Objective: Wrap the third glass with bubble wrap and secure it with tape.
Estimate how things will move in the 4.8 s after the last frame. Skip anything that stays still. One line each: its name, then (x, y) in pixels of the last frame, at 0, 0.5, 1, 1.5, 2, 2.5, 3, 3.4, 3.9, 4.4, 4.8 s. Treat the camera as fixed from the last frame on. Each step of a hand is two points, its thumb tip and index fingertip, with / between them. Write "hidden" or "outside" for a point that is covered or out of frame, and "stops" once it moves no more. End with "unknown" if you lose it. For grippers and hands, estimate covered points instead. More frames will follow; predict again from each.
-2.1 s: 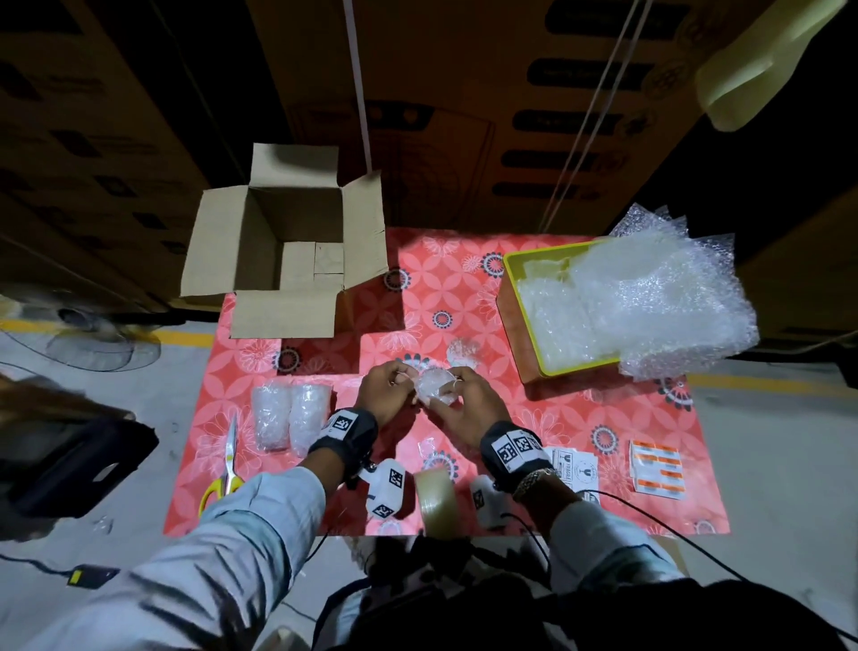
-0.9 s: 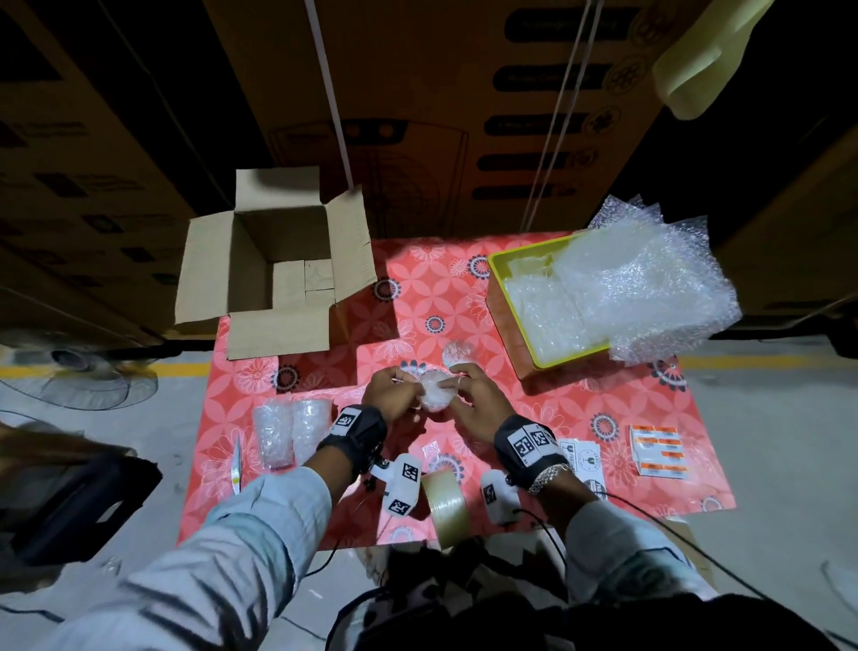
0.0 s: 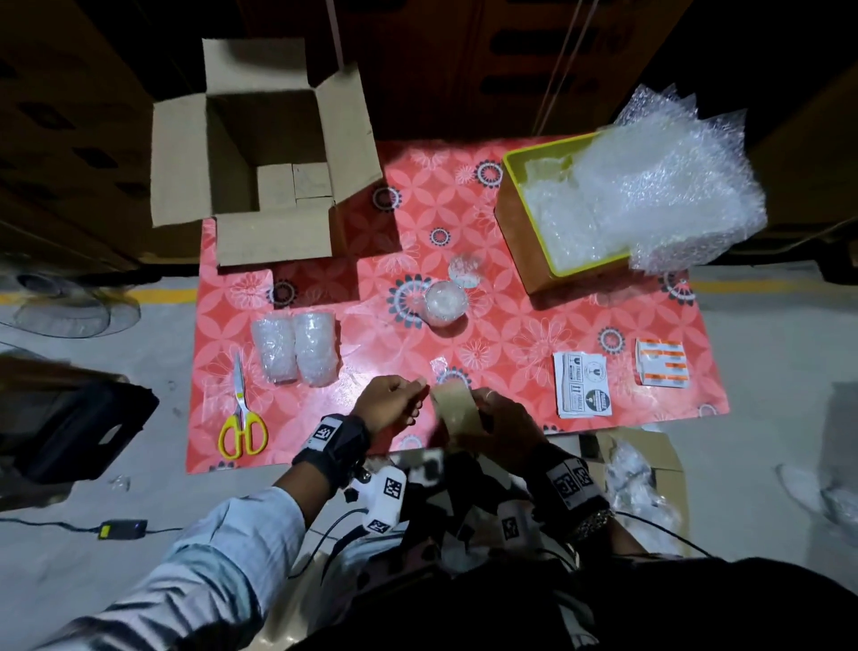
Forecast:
bubble-wrapped glass: (444, 305) (444, 305) (444, 305) (444, 305) (444, 305) (445, 300) (423, 334) stops
roll of clear tape: (457, 411) (457, 410) (463, 405) (465, 410) (469, 411) (469, 411) (469, 411) (469, 411) (458, 409) (498, 415) (500, 408)
left hand: (429, 378)/(419, 400) (436, 362)/(431, 400) (452, 385)/(446, 391) (443, 392)/(429, 399) (449, 340)/(420, 295) (456, 326)/(431, 290) (431, 334)/(410, 328) (419, 341)/(392, 337) (448, 381)/(441, 409) (469, 401)/(467, 412) (455, 388)/(449, 387)
right hand: (447, 439)/(463, 394) (466, 406)/(459, 407) (474, 406)/(466, 396) (466, 414)/(474, 401) (479, 380)/(484, 352) (450, 324)/(448, 299) (428, 322)/(435, 325) (451, 320)/(456, 315) (448, 423)/(461, 395) (500, 424)/(498, 421) (502, 449)/(492, 401)

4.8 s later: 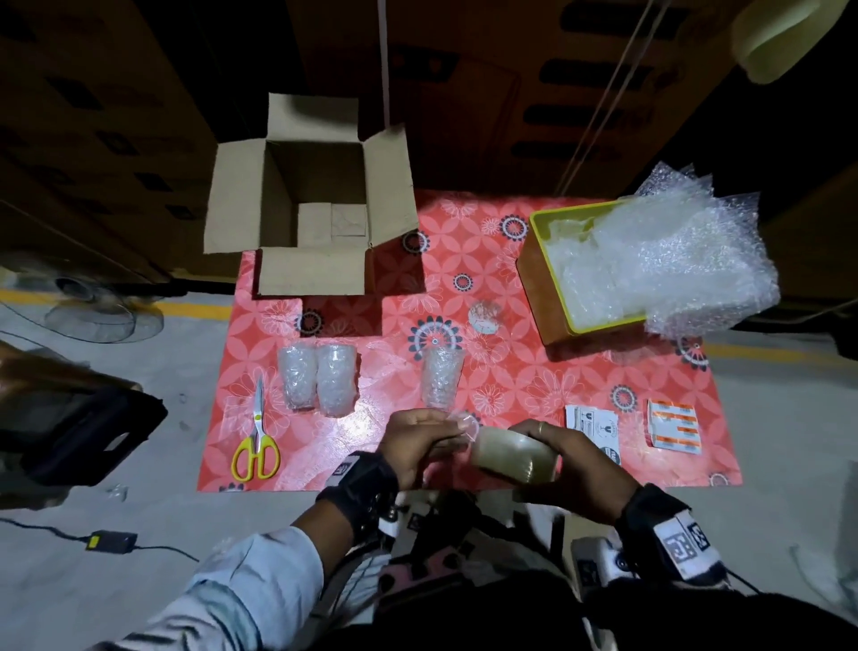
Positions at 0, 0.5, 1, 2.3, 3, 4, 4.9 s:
roll of clear tape: (513, 456) (491, 408) (500, 392) (456, 407) (463, 397) (479, 394) (464, 412)
left hand: (470, 432)/(463, 429) (421, 363)/(409, 376) (401, 377)/(399, 380) (391, 394)/(391, 395) (406, 383)/(403, 381) (407, 390)/(406, 383) (443, 380)/(453, 365)
right hand: (513, 498)/(507, 448) (485, 428)/(487, 394) (495, 414)/(499, 384) (455, 418)/(431, 378) (464, 408)/(434, 370) (477, 411)/(449, 352) (480, 389)/(480, 394)

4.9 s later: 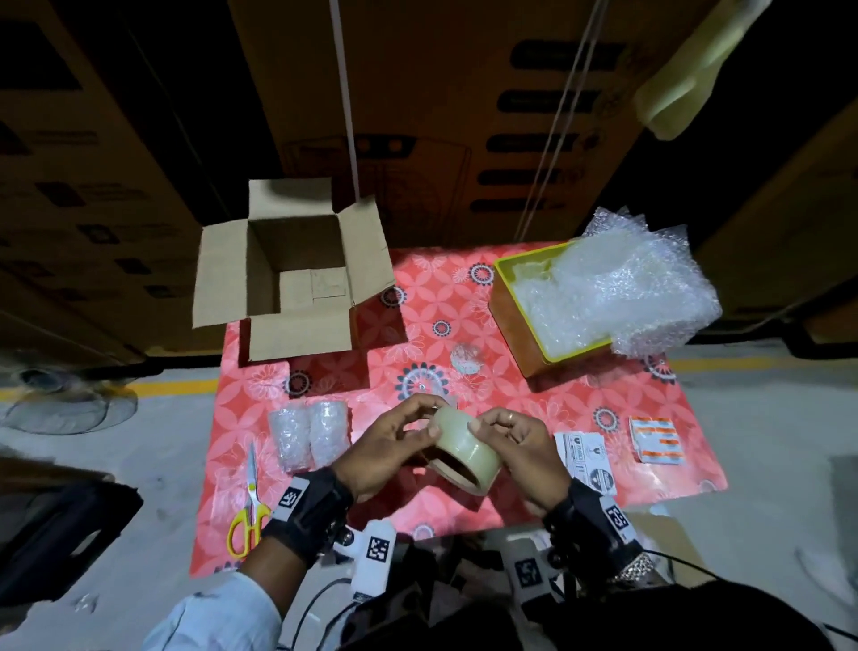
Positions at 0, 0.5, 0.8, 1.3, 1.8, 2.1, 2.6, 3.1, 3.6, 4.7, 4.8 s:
roll of clear tape: (461, 450) (457, 449) (478, 439) (524, 448) (521, 461) (501, 453) (448, 453) (412, 479) (422, 478) (516, 454) (522, 459)
left hand: (437, 421)/(444, 407) (430, 406)/(447, 405) (435, 393)/(470, 410) (514, 417)/(548, 444) (512, 437)/(507, 441) (488, 431)/(495, 437) (422, 410)/(460, 491) (400, 448)/(413, 472) (387, 435)/(429, 534) (496, 425)/(502, 430) (504, 430)/(498, 429)
right hand: (473, 426)/(473, 431) (482, 443)/(470, 421) (508, 449)/(497, 421) (537, 461)/(526, 436) (546, 479)/(535, 463) (525, 468)/(514, 444) (459, 464)/(451, 440) (425, 474)/(415, 453) (440, 479)/(431, 455) (529, 453)/(514, 430) (532, 460)/(514, 431)

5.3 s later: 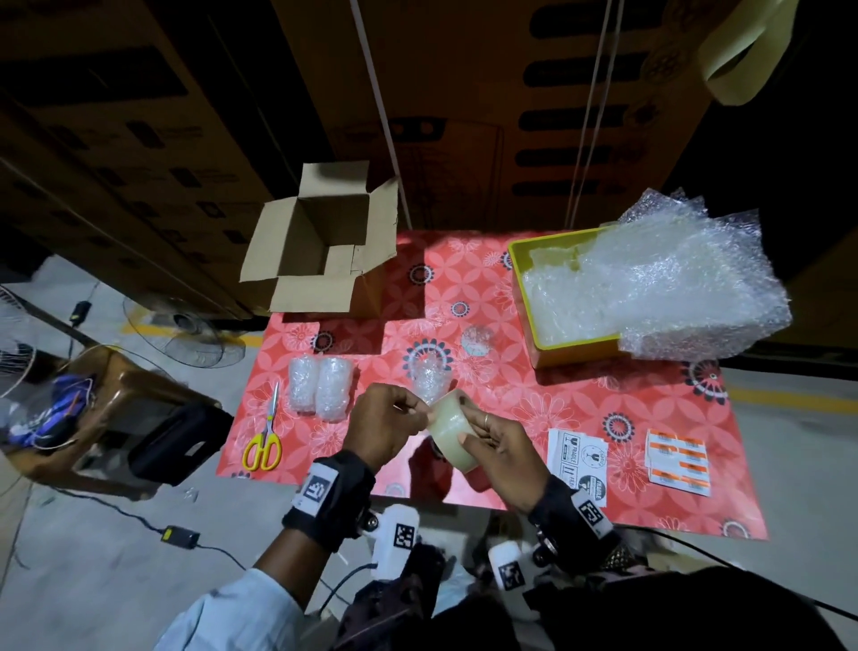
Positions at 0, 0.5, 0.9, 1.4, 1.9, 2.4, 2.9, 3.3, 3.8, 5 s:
roll of clear tape: (454, 431) (420, 416) (400, 413) (369, 427) (392, 451) (436, 419) (464, 409) (463, 406) (467, 406) (472, 396)
left hand: (430, 418)/(427, 419) (392, 390)/(387, 402) (367, 379)/(368, 391) (348, 360)/(346, 370) (387, 418)/(366, 426) (406, 413)/(400, 416) (395, 381)/(395, 384) (373, 371)/(374, 373) (373, 379)/(370, 375) (450, 397)/(426, 397)
right hand: (467, 439)/(454, 405) (425, 418)/(425, 386) (416, 402)/(408, 383) (376, 434)/(394, 406) (374, 473)/(402, 413) (421, 439)/(432, 398) (459, 427)/(467, 386) (467, 422)/(470, 376) (468, 417)/(469, 383) (465, 412)/(474, 381)

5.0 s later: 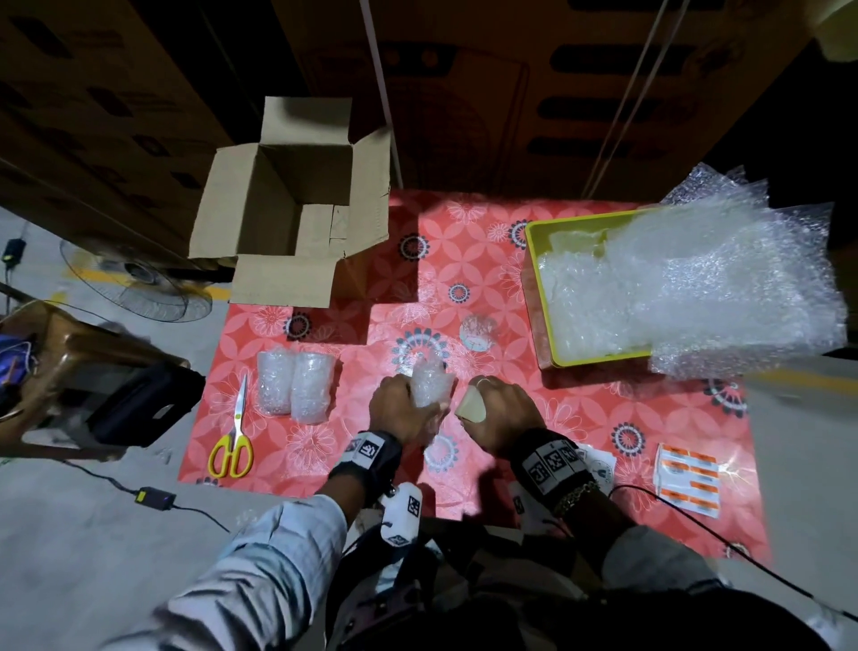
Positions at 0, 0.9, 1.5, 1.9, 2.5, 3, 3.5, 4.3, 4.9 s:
bubble-wrapped glass: (430, 395) (398, 400) (362, 399) (351, 401) (348, 388) (369, 404) (384, 413) (380, 393) (385, 399)
roll of clear tape: (472, 404) (441, 416) (398, 417) (372, 421) (409, 425) (406, 424) (423, 425) (423, 423) (419, 414)
left hand: (448, 405)/(419, 400) (417, 385)/(417, 380) (335, 364)/(388, 388) (325, 364)/(364, 387) (326, 359)/(367, 379) (380, 408)/(391, 412) (381, 397)/(400, 395) (393, 387)/(394, 389) (374, 381)/(393, 392)
right hand: (464, 424)/(475, 386) (420, 433)/(432, 393) (382, 440)/(392, 384) (358, 438)/(370, 407) (388, 443)/(402, 402) (384, 436)/(411, 393) (408, 441)/(432, 396) (421, 441)/(432, 402) (395, 433)/(421, 396)

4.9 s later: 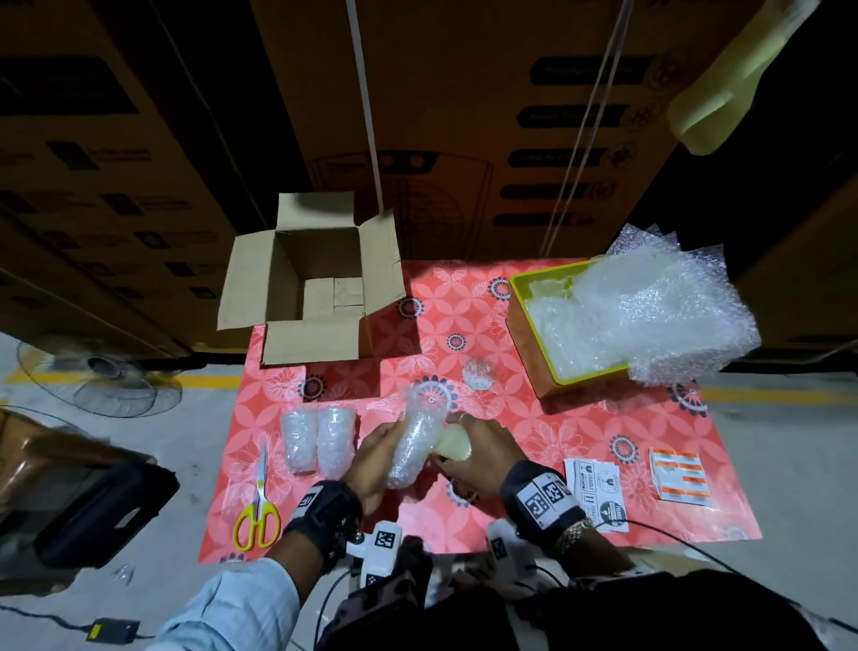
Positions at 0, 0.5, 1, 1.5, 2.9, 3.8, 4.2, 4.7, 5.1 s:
bubble-wrapped glass: (417, 436) (410, 422) (421, 439) (423, 431) (429, 441) (428, 438) (448, 422) (432, 453) (422, 454)
roll of clear tape: (452, 443) (448, 451) (454, 448) (456, 448) (453, 473) (471, 456) (480, 445) (469, 448) (451, 457)
left hand: (409, 417)/(421, 430) (426, 423)/(412, 434) (414, 415)/(438, 435) (428, 417)/(437, 433) (454, 455)/(447, 454) (422, 420)/(441, 457) (468, 424)/(458, 435) (439, 425)/(456, 452) (445, 440)/(426, 443)
right hand: (435, 462)/(449, 428) (436, 465)/(452, 432) (433, 462)/(447, 436) (446, 475)/(454, 437) (440, 487)/(452, 478) (452, 477)/(470, 444) (468, 458)/(479, 436) (466, 464)/(466, 429) (451, 472)/(457, 456)

